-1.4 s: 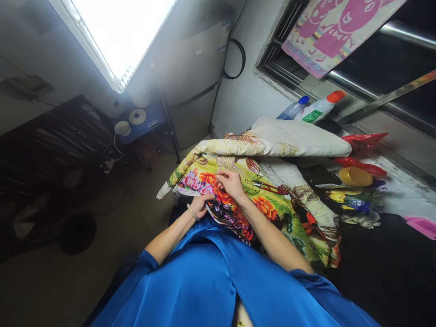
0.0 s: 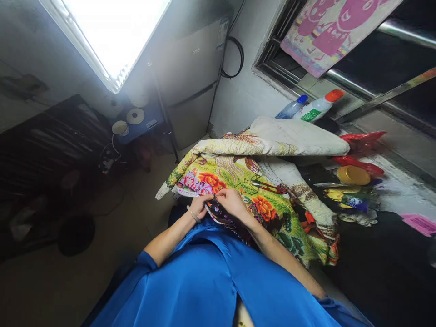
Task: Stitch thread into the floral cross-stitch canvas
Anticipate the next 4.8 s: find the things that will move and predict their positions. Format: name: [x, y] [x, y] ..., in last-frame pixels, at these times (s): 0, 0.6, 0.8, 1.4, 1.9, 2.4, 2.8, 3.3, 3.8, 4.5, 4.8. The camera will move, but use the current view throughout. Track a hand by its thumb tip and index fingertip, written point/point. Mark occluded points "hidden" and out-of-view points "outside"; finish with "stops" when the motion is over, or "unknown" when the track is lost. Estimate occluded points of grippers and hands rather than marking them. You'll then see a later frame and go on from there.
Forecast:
sewing needle with thread: [214, 196] [214, 196] [214, 196] [213, 196] [214, 196] [213, 196] [209, 186] [212, 178] [217, 191] [215, 194] [215, 194]
right hand: [218, 196]/[215, 202] [218, 197]/[213, 200] [217, 196]/[213, 199] [217, 195]/[214, 200] [217, 197]/[215, 200] [218, 195]/[212, 194] [212, 191]/[208, 191] [213, 179]/[210, 180] [219, 192]/[216, 195] [219, 195]/[213, 198] [218, 195]/[213, 198]

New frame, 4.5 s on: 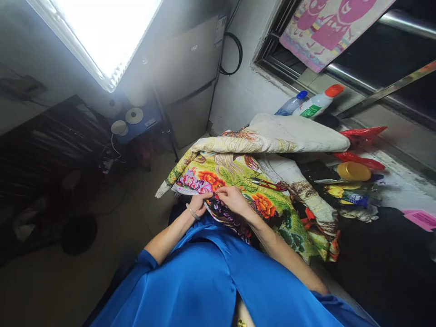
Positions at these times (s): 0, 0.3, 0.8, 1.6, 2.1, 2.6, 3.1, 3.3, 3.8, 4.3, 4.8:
sewing needle with thread: [215, 193] [215, 192] [214, 193] [220, 180] [219, 181] [218, 187] [218, 188] [214, 190] stops
right hand: [218, 194]/[212, 197] [218, 194]/[212, 196] [218, 193]/[212, 194] [216, 178]/[219, 181] [216, 181]/[219, 183] [219, 188]/[217, 188] [219, 189]/[215, 190] [217, 191]/[214, 193] [217, 194]/[212, 196] [217, 191]/[211, 193] [217, 191]/[210, 193]

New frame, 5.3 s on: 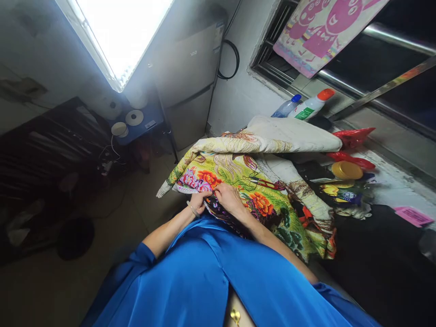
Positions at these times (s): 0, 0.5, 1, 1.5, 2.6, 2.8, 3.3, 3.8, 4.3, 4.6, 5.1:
sewing needle with thread: [214, 191] [212, 188] [212, 189] [212, 189] [213, 176] [216, 176] [214, 191] stops
right hand: [216, 190]/[213, 193] [217, 189]/[213, 191] [216, 190]/[213, 191] [215, 190]/[212, 192] [212, 177]/[208, 177] [216, 176]/[213, 176] [217, 192]/[212, 194] stops

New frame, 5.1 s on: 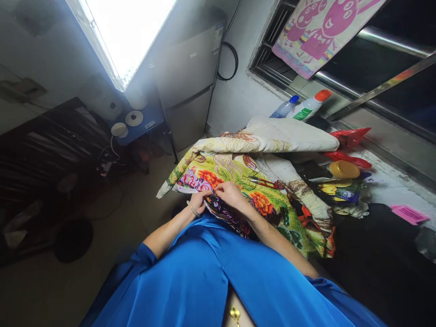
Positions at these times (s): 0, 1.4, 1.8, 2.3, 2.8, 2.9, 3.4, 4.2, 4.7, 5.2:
floral cross-stitch canvas: [248, 178] [247, 177] [250, 177] [255, 177] stops
sewing needle with thread: [214, 191] [214, 191] [214, 191] [214, 190] [215, 190] [215, 190] [212, 181] [217, 182] [216, 188] [214, 190]
right hand: [217, 191]/[212, 195] [215, 191]/[214, 194] [215, 191]/[214, 194] [217, 191]/[214, 194] [217, 190]/[214, 193] [218, 189]/[213, 192] [212, 181]/[210, 183] [218, 181]/[215, 182] [218, 187]/[214, 189] [219, 189]/[213, 191]

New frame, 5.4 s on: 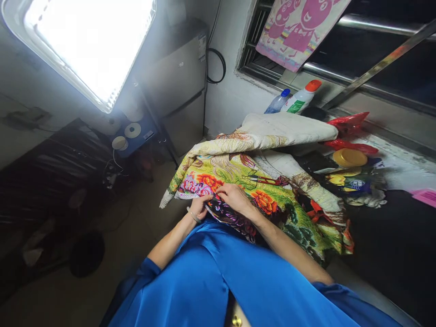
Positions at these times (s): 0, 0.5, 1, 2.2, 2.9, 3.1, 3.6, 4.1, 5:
sewing needle with thread: [215, 193] [215, 191] [215, 189] [214, 194] [214, 193] [215, 193] [214, 193] [211, 188] [215, 179]
right hand: [218, 193]/[213, 194] [218, 192]/[216, 196] [219, 190]/[216, 193] [218, 194]/[213, 195] [217, 192]/[215, 195] [217, 191]/[212, 194] [215, 192]/[213, 195] [214, 192]/[210, 193] [216, 179]/[211, 179]

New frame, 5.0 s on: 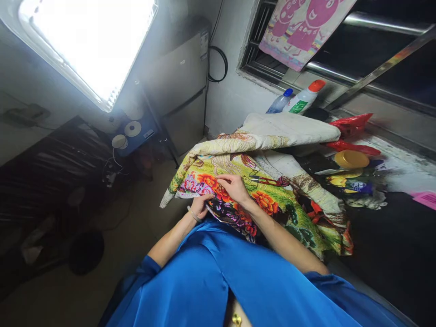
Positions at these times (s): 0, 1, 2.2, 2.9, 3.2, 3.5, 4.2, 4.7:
floral cross-stitch canvas: [255, 176] [254, 176] [254, 176] [254, 175] [255, 175] [256, 175] [270, 186] [265, 182]
sewing needle with thread: [216, 179] [215, 195] [214, 196] [213, 194] hidden hidden hidden hidden
left hand: [216, 194]/[208, 194] [216, 194]/[209, 194] [215, 194]/[209, 196] [215, 193]/[211, 194] [214, 192]/[211, 193] [214, 192]/[210, 192] [227, 187]/[220, 182] [227, 188]/[223, 182]
right hand: [217, 179]/[211, 179] [219, 194]/[215, 197] [217, 196]/[215, 198] [215, 194]/[211, 195] [234, 154]/[229, 137] [243, 146]/[237, 140] [276, 170]/[278, 165] [233, 176]/[230, 172]

